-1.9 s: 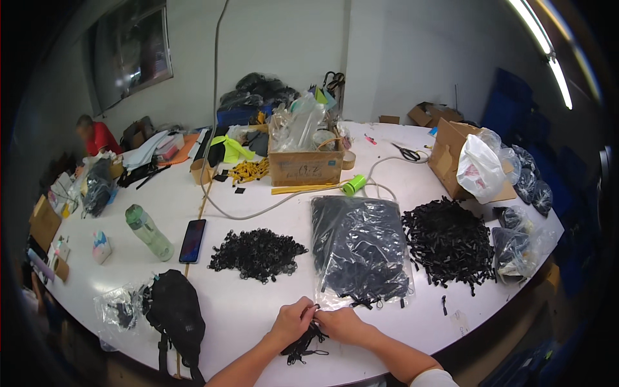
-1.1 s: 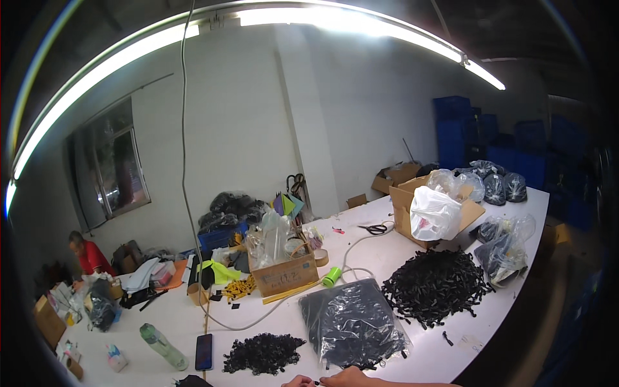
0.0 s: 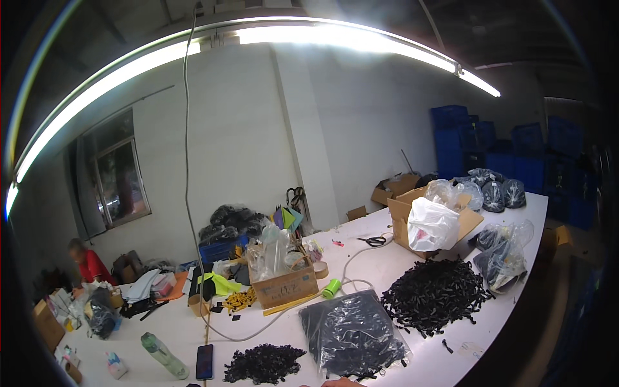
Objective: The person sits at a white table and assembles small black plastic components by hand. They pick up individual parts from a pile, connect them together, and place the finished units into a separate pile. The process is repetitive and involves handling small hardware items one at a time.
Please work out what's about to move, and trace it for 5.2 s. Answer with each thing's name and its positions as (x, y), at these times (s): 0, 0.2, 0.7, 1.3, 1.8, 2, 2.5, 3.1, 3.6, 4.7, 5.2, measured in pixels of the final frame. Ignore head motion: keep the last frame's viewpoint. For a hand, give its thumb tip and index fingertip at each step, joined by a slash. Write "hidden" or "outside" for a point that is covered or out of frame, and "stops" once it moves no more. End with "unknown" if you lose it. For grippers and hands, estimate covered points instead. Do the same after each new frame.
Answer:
left hand: (317, 386)/outside (318, 385)/outside (317, 385)/outside (316, 386)/outside (316, 386)/outside outside outside outside outside outside outside

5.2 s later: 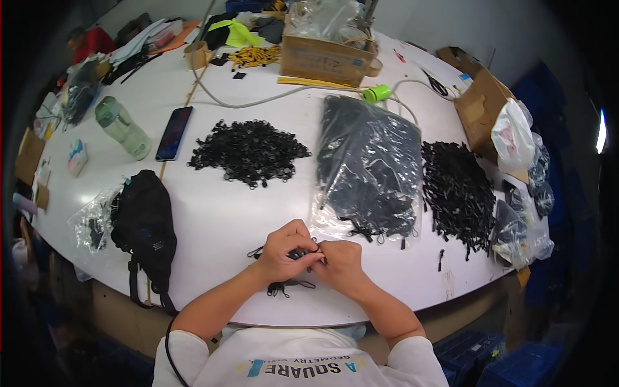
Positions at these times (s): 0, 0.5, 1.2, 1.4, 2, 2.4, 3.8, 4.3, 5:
black zipper pull cord: (318, 251) (312, 240) (299, 235) (422, 210) hidden hidden hidden hidden hidden
black zipper pull cord: hidden hidden hidden hidden (311, 248) (334, 246) (314, 234) (309, 239) (311, 240)
left hand: (317, 254)/(312, 249) (307, 239)/(310, 235) (287, 232)/(274, 233) (284, 220)/(274, 221) (295, 241)/(292, 231) (312, 257)/(310, 257) (294, 247)/(292, 240) (301, 233)/(294, 234) (306, 238)/(300, 238)
right hand: (308, 256)/(317, 254) (314, 248)/(322, 252) (314, 251)/(328, 251) (435, 212)/(429, 190) (329, 245)/(314, 232) (328, 253)/(316, 236) (317, 239)/(324, 238) (317, 246)/(320, 245) (316, 253)/(318, 247)

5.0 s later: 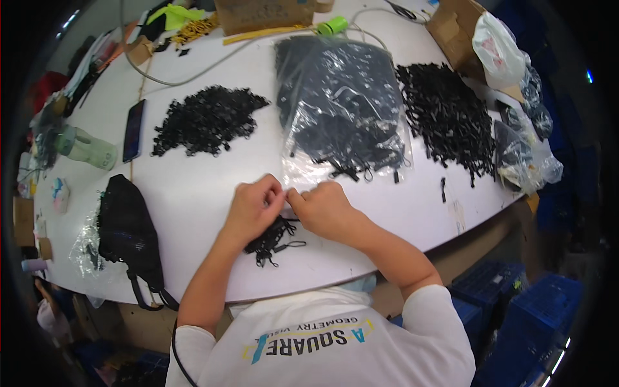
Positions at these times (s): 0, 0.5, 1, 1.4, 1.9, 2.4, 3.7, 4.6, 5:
black zipper pull cord: (289, 195) (290, 195) (288, 200) (289, 198) (277, 196) (279, 191) (281, 194) (286, 195) (274, 192)
left hand: (282, 193)/(276, 195) (283, 184)/(281, 196) (282, 187)/(276, 194) (285, 188)/(289, 186) (274, 188)/(273, 187) (269, 188)/(271, 185) (281, 193)/(276, 194) (280, 191)/(280, 193) (261, 185)/(252, 191)
right hand: (299, 208)/(299, 200) (289, 202)/(297, 199) (291, 213)/(305, 211) (288, 208)/(300, 205) (278, 211)/(290, 205) (276, 199)/(288, 192) (280, 202)/(292, 197) (290, 203)/(302, 202) (287, 204)/(300, 200)

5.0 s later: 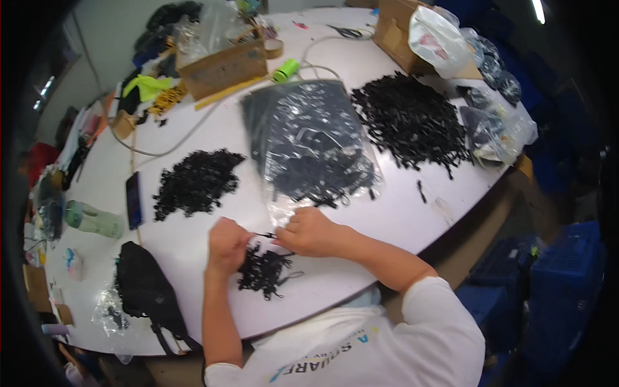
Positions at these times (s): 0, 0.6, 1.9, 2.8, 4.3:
black zipper pull cord: hidden hidden (303, 243) (274, 233) (275, 234)
black zipper slider: hidden hidden (285, 242) (270, 231) hidden
left hand: (252, 231)/(246, 238) (218, 227)/(227, 232) (283, 248)/(281, 236) (267, 231)/(262, 232) (269, 229)/(275, 226)
right hand: (279, 243)/(288, 237) (300, 198)/(306, 188) (300, 242)/(298, 239) (282, 240)/(283, 234) (282, 245)/(291, 239)

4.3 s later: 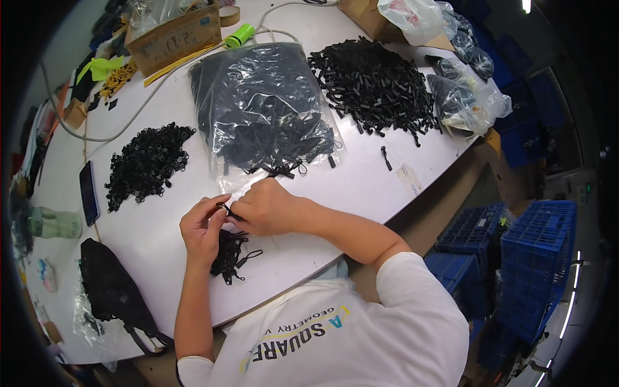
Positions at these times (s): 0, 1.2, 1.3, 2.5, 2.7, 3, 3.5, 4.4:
black zipper pull cord: (230, 212) (215, 205) (215, 204) (239, 217) (276, 189) hidden hidden hidden
left hand: (223, 208)/(230, 204) (213, 209)/(210, 205) (210, 208)/(206, 206) (222, 220)/(209, 221) (201, 208)/(195, 210) (182, 199)/(186, 202) (188, 199)/(187, 204) (214, 229)/(205, 225)
right hand: (238, 224)/(247, 216) (237, 218)/(239, 210) (236, 216)/(239, 208) (253, 226)/(257, 213) (277, 187)/(280, 173) (352, 92)/(335, 90) (251, 235)/(247, 221) (265, 216)/(279, 205)

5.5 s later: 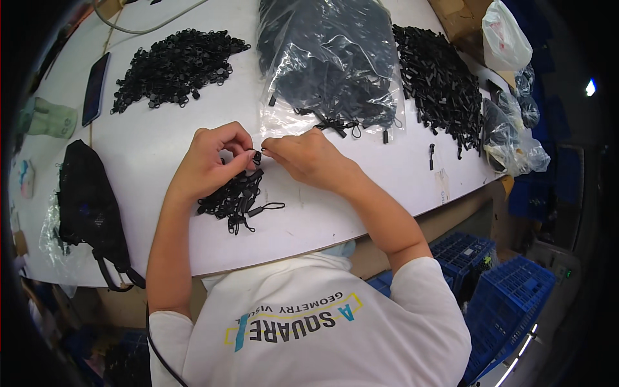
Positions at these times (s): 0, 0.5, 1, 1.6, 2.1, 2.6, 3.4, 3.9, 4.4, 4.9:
black zipper pull cord: (263, 150) (265, 150) (268, 150) (277, 154) (282, 158) (290, 157) (285, 150) (266, 145) (265, 151) (259, 155)
left hand: (249, 153)/(245, 153) (258, 152)/(250, 154) (261, 142)/(256, 154) (269, 153)/(266, 166) (272, 140)/(274, 144) (272, 145)/(274, 140) (270, 157)/(277, 144) (259, 150)/(265, 139) (264, 157)/(264, 148) (257, 142)/(244, 141)
right hand: (273, 157)/(275, 153) (277, 169)/(277, 163) (262, 162)/(266, 149) (271, 165)/(275, 152) (275, 164)/(283, 159) (279, 162)/(283, 156) (285, 156)/(292, 152) (263, 157)/(277, 150) (261, 161)/(276, 155) (260, 161)/(273, 176)

